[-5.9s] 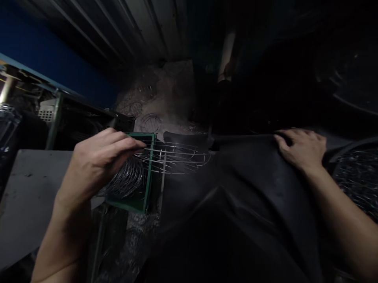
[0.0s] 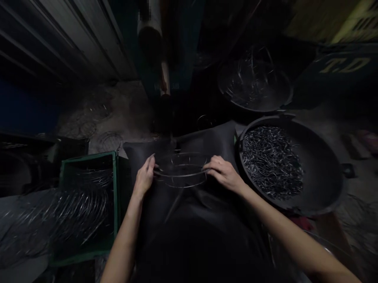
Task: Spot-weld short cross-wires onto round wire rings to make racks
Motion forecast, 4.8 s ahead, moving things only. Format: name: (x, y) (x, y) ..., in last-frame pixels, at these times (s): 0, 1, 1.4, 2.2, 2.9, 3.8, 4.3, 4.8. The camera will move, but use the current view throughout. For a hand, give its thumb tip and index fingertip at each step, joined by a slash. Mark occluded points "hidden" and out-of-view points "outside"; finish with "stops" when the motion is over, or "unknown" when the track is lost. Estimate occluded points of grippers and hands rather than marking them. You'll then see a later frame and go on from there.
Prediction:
round wire rack: (181, 170) (163, 112) (156, 122) (141, 120) (135, 115) (133, 115) (132, 113) (133, 120)
left hand: (152, 158)/(153, 153) (140, 114)/(154, 104) (141, 111)/(155, 107) (128, 103)/(135, 97) (128, 102)/(133, 97) (128, 104)/(125, 102) (121, 100)/(139, 95) (135, 109)/(136, 96)
right hand: (205, 169)/(202, 170) (174, 118)/(157, 110) (213, 96)/(206, 82) (167, 73)/(165, 72) (171, 73)/(168, 66) (163, 73)/(166, 72) (183, 103)/(180, 94) (166, 78)/(161, 74)

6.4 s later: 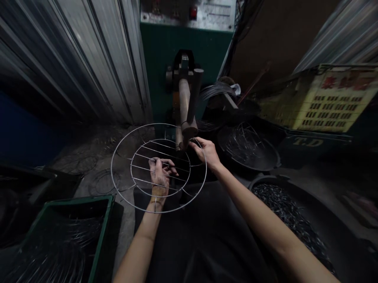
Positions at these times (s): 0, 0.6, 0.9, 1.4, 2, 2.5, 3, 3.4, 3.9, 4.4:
round wire rack: (160, 167) (157, 160) (157, 158) (156, 159) (168, 186) (167, 180) (168, 176) (170, 179) (162, 167) (162, 167)
left hand: (160, 158)/(160, 161) (155, 153)/(157, 156) (156, 153)/(158, 155) (159, 154)/(160, 156) (165, 170)/(173, 165) (171, 166)/(177, 160) (169, 162)/(177, 156) (172, 164)/(178, 158) (162, 156)/(165, 148) (164, 154)/(173, 152)
right hand: (190, 142)/(187, 143) (193, 150)/(192, 150) (193, 147)/(192, 148) (198, 154)/(196, 149) (194, 148)/(194, 150) (189, 144)/(189, 144) (188, 141)/(189, 142) (204, 166)/(199, 156) (191, 145)/(195, 146) (197, 158)/(196, 150)

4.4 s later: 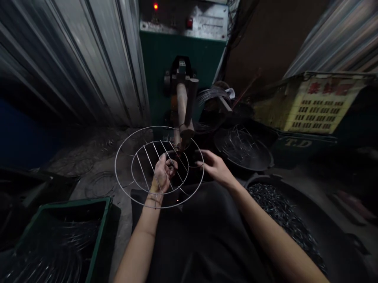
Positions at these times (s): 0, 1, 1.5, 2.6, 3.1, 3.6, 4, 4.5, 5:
round wire rack: (160, 167) (155, 164) (157, 162) (155, 166) (172, 179) (183, 188) (182, 200) (186, 201) (190, 200)
left hand: (162, 153)/(170, 152) (160, 150)/(164, 154) (153, 147)/(155, 150) (152, 152)/(152, 153) unknown
right hand: (193, 157)/(192, 149) (190, 148)/(191, 145) (191, 148)/(191, 147) (203, 172)/(202, 165) (228, 203)/(229, 193) (264, 213)/(259, 207) (285, 195)/(284, 191) (276, 196)/(277, 196) unknown

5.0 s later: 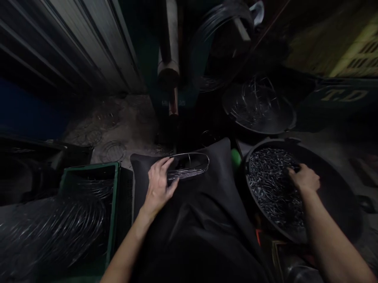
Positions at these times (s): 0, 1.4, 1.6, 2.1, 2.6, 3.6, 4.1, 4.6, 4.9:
large wire ring: hidden (218, 49) (230, 77) (262, 70) (249, 67) (245, 113) (244, 47) (244, 57) (267, 41)
left hand: (176, 179)/(172, 161) (174, 161)/(169, 143) (177, 161)/(173, 142) (242, 49)/(239, 47) (202, 45)/(204, 47) (230, 66)/(226, 56) (223, 22)/(222, 18) (207, 39)/(211, 42) (210, 36)/(213, 39)

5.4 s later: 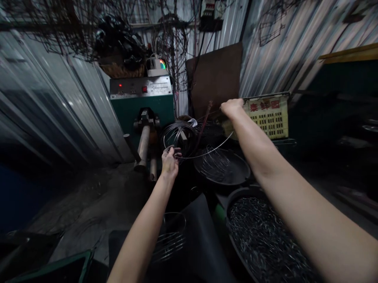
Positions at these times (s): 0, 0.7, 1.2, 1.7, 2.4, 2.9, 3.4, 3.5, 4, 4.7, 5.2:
round wire rack: (165, 238) (165, 238) (165, 238) (160, 225) (153, 197) (150, 198) (151, 198) (151, 199) (150, 199) (151, 198) (151, 216)
large wire ring: (200, 134) (152, 252) (162, 248) (157, 228) (151, 198) (147, 199) (148, 199) (148, 200) (147, 198) (148, 197) (148, 213)
left hand: (174, 147)/(173, 147) (129, 248)/(135, 232) (158, 225)/(164, 215) (147, 219)/(151, 221) (141, 195)/(143, 198) (144, 188)/(145, 193) (144, 188)/(145, 193) (144, 188)/(145, 194) (143, 185)/(144, 189) (144, 182)/(143, 188) (140, 207)/(141, 212)
right hand: (221, 109)/(222, 109) (180, 230)/(170, 224) (179, 229)/(172, 224) (170, 213)/(166, 214) (166, 187)/(158, 187) (163, 185)/(159, 185) (164, 185)/(160, 185) (164, 185)/(160, 185) (163, 182)/(159, 181) (162, 181)/(161, 179) (164, 207)/(164, 200)

